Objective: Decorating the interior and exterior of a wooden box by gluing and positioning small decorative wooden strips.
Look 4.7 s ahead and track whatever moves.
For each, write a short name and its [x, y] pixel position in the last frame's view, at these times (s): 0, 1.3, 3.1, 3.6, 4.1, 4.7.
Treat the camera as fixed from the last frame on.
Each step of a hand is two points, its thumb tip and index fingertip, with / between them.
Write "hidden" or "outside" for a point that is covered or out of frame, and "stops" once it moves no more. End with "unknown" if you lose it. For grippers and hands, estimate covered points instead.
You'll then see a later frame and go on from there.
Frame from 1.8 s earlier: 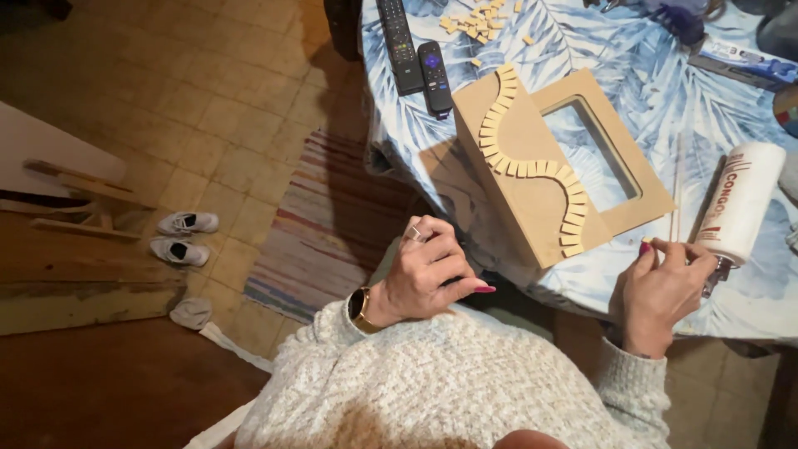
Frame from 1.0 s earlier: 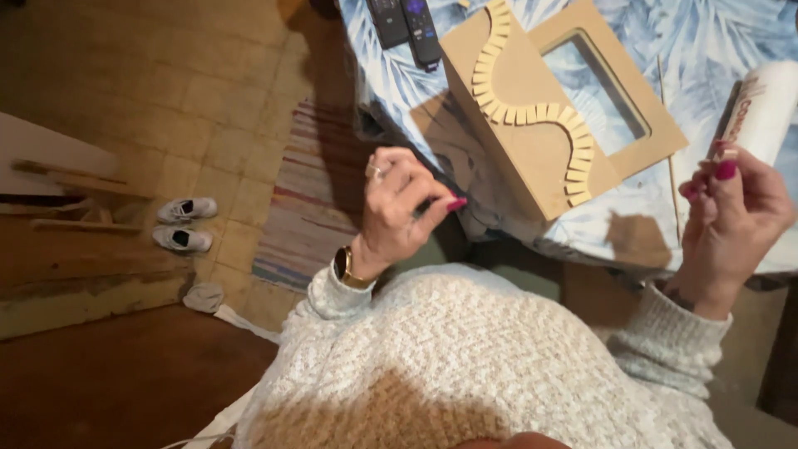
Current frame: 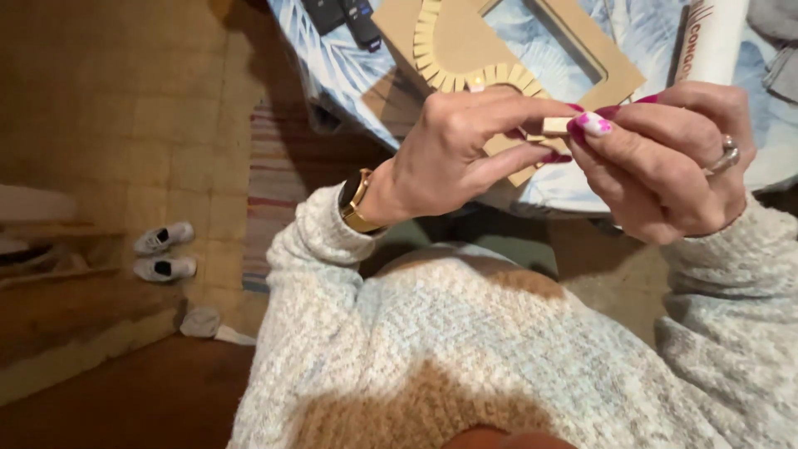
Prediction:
wooden box with windowed lid: [493, 62] [493, 62] [493, 62] hidden hidden [490, 121]
small wooden strip: [557, 126] [550, 101] hidden hidden hidden hidden
left hand: [546, 151]/[570, 105] [521, 134]/[517, 132] [470, 198]/[447, 144] [506, 209]/[486, 169] [504, 212]/[485, 169] [503, 210]/[483, 163]
right hand: [579, 137]/[588, 120] [568, 110]/[560, 102] unknown

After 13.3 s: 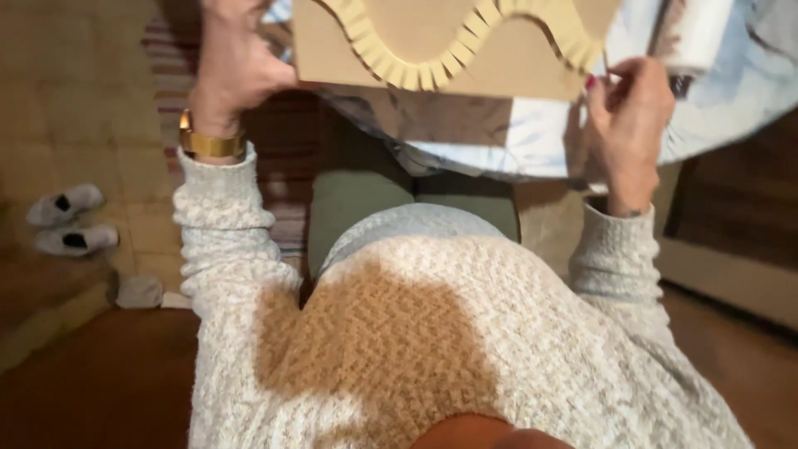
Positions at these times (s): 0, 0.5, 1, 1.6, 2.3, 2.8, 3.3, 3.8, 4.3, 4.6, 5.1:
wooden box with windowed lid: [449, 37] [432, 61] outside outside outside outside stops
long thin wooden skewer: [606, 56] [592, 16] [554, 62] [465, 168] [451, 173] [440, 167] [446, 175] [436, 168] stops
right hand: [601, 85]/[617, 79] [609, 71]/[617, 65] [639, 204]/[622, 181] [439, 107]/[436, 75] [405, 76]/[415, 72] [397, 69]/[399, 74] [398, 74]/[403, 79] [397, 68]/[398, 78] [397, 64]/[395, 72] [395, 65]/[393, 70] [389, 62]/[398, 73]

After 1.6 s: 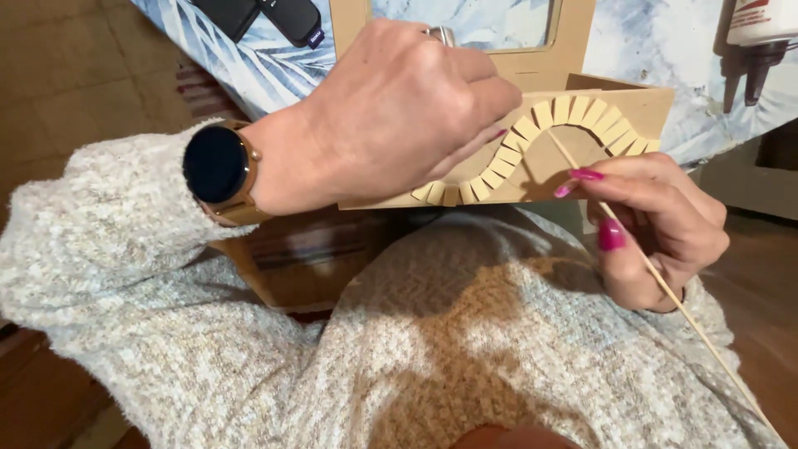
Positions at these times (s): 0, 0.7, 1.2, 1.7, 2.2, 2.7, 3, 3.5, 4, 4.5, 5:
long thin wooden skewer: [661, 282] [650, 292] [639, 289] [641, 290] [634, 290] stops
left hand: [498, 120]/[481, 104] [488, 124]/[480, 109] [463, 109]/[466, 105] [475, 113]/[475, 107] [465, 117]/[471, 110] [466, 115]/[471, 106] [467, 115]/[473, 104] [465, 111]/[470, 101] [466, 115]/[474, 102] [472, 111]/[477, 101] [464, 116]/[471, 103]
right hand: [616, 212]/[606, 176] [567, 177]/[586, 180] [561, 174]/[570, 186] [557, 174]/[570, 185] [561, 173]/[570, 190] [559, 167]/[566, 185] [559, 171]/[564, 184] [553, 170]/[563, 180] stops

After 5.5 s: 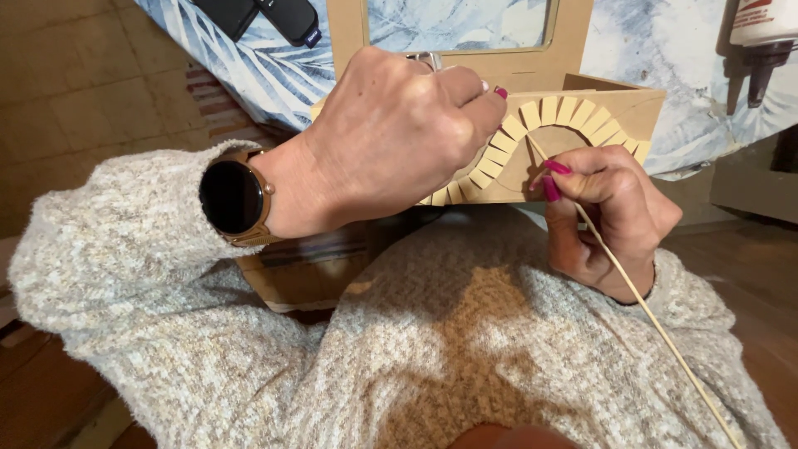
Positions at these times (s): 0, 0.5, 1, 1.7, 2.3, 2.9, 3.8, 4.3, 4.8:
long thin wooden skewer: [636, 292] [646, 288] [650, 288] [654, 289] stops
left hand: [466, 113]/[471, 102] [461, 119]/[479, 96] [457, 131]/[475, 109] [448, 139]/[471, 123] [448, 143]/[474, 124] [450, 136]/[486, 109] [446, 140]/[488, 110] stops

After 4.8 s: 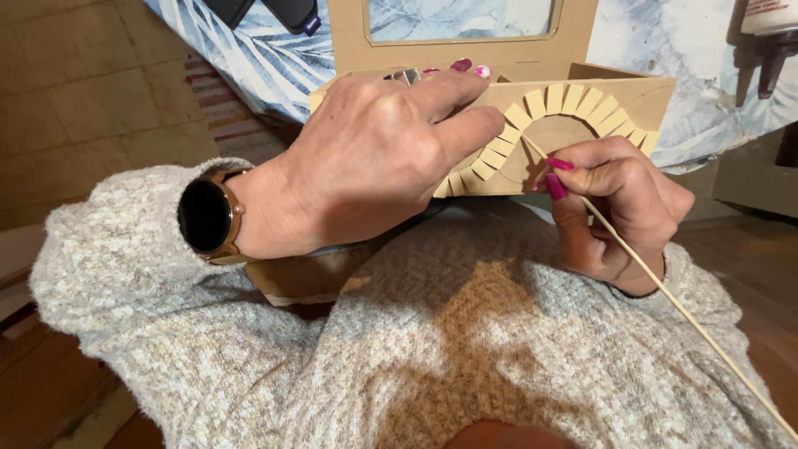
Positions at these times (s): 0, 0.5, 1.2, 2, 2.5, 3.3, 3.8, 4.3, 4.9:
left hand: [441, 137]/[483, 106] [438, 140]/[464, 121] [457, 118]/[473, 98] [459, 120]/[468, 103] [463, 121]/[483, 97] [450, 127]/[492, 98] [451, 130]/[491, 102] [460, 132]/[494, 100] [446, 132]/[495, 99]

